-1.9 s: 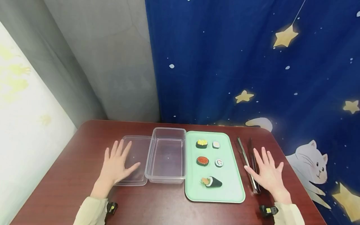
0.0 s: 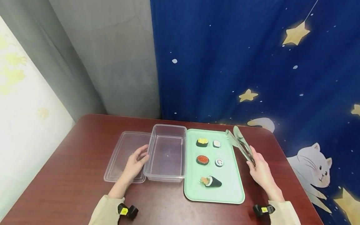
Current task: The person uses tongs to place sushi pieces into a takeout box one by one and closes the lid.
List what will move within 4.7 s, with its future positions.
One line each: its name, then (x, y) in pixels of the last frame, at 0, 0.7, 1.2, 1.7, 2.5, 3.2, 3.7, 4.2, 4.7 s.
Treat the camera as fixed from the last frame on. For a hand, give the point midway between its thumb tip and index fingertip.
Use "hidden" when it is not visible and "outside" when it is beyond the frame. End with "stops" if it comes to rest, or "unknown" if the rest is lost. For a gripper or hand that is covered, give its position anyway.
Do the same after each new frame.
metal tongs: (242, 146) (226, 145) (221, 144) (221, 144) (221, 142) (212, 133) (201, 131) (188, 133) (180, 135)
yellow-topped sushi: (202, 142) (202, 142) (202, 142) (203, 142) (204, 138) (195, 130) (182, 128) (170, 132) (163, 135)
right hand: (247, 155) (231, 151) (226, 147) (223, 146) (224, 144) (217, 136) (204, 134) (190, 134) (183, 135)

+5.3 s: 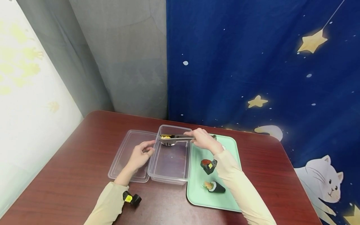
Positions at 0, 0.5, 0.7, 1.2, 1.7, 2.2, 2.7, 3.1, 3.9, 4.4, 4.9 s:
metal tongs: (185, 138) (184, 138) (184, 139) (187, 136) (193, 135) (206, 136) (220, 140) (228, 145) (232, 153) (230, 157) (231, 156)
right hand: (185, 137) (185, 137) (185, 137) (187, 136) (196, 136) (210, 139) (225, 145) (233, 151) (236, 161) (234, 165) (235, 165)

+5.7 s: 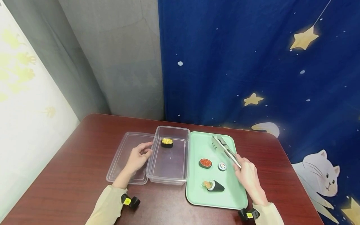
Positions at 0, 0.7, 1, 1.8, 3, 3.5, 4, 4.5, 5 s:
metal tongs: (227, 152) (219, 144) (213, 142) (196, 140) (190, 138) (187, 138) (187, 138) (192, 137) (200, 137)
square maki with pale green center: (217, 141) (207, 133) (199, 132) (179, 137) (177, 140) (177, 143) (178, 143) stops
right hand: (233, 159) (225, 152) (217, 149) (199, 143) (192, 138) (190, 136) (191, 137) (195, 136) (205, 138)

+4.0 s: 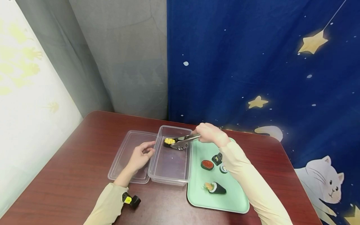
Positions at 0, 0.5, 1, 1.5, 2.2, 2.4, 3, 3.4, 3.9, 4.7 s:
metal tongs: (190, 139) (195, 137) (203, 138) (213, 141) (228, 160) (228, 164) (226, 169) (226, 170) (226, 170) (229, 160)
red roe sushi: (208, 165) (208, 165) (208, 165) (208, 165) (208, 165) (208, 165) (208, 165) (209, 164) (209, 164) (210, 152)
right hand: (194, 138) (198, 137) (208, 140) (220, 146) (234, 165) (234, 169) (232, 176) (233, 176) (233, 176) (236, 167)

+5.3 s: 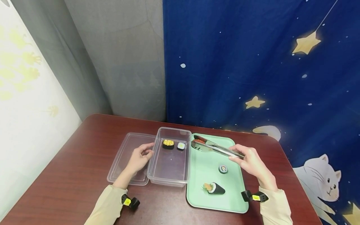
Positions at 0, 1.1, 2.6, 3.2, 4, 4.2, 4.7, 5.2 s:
metal tongs: (218, 149) (190, 149) (184, 155) (184, 153) (204, 147) (213, 149) (231, 158) (240, 170)
red roe sushi: (200, 142) (172, 146) (166, 157) stops
right hand: (226, 155) (197, 152) (187, 156) (188, 156) (211, 153) (220, 155) (239, 166) (248, 179)

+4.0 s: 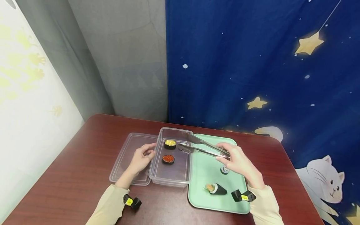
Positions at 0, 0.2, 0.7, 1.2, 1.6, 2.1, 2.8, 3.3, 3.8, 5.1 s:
metal tongs: (206, 148) (215, 150) (233, 158) (242, 171) (242, 174) (241, 175) (242, 173) (238, 164) (223, 156) (196, 154)
round white maki with pink center: (224, 170) (224, 170) (224, 170) (224, 170) (224, 170) (226, 168) (225, 165) (219, 155) (204, 149) (178, 155)
right hand: (213, 153) (222, 156) (241, 166) (250, 179) (250, 184) (249, 186) (250, 183) (245, 172) (231, 164) (201, 157)

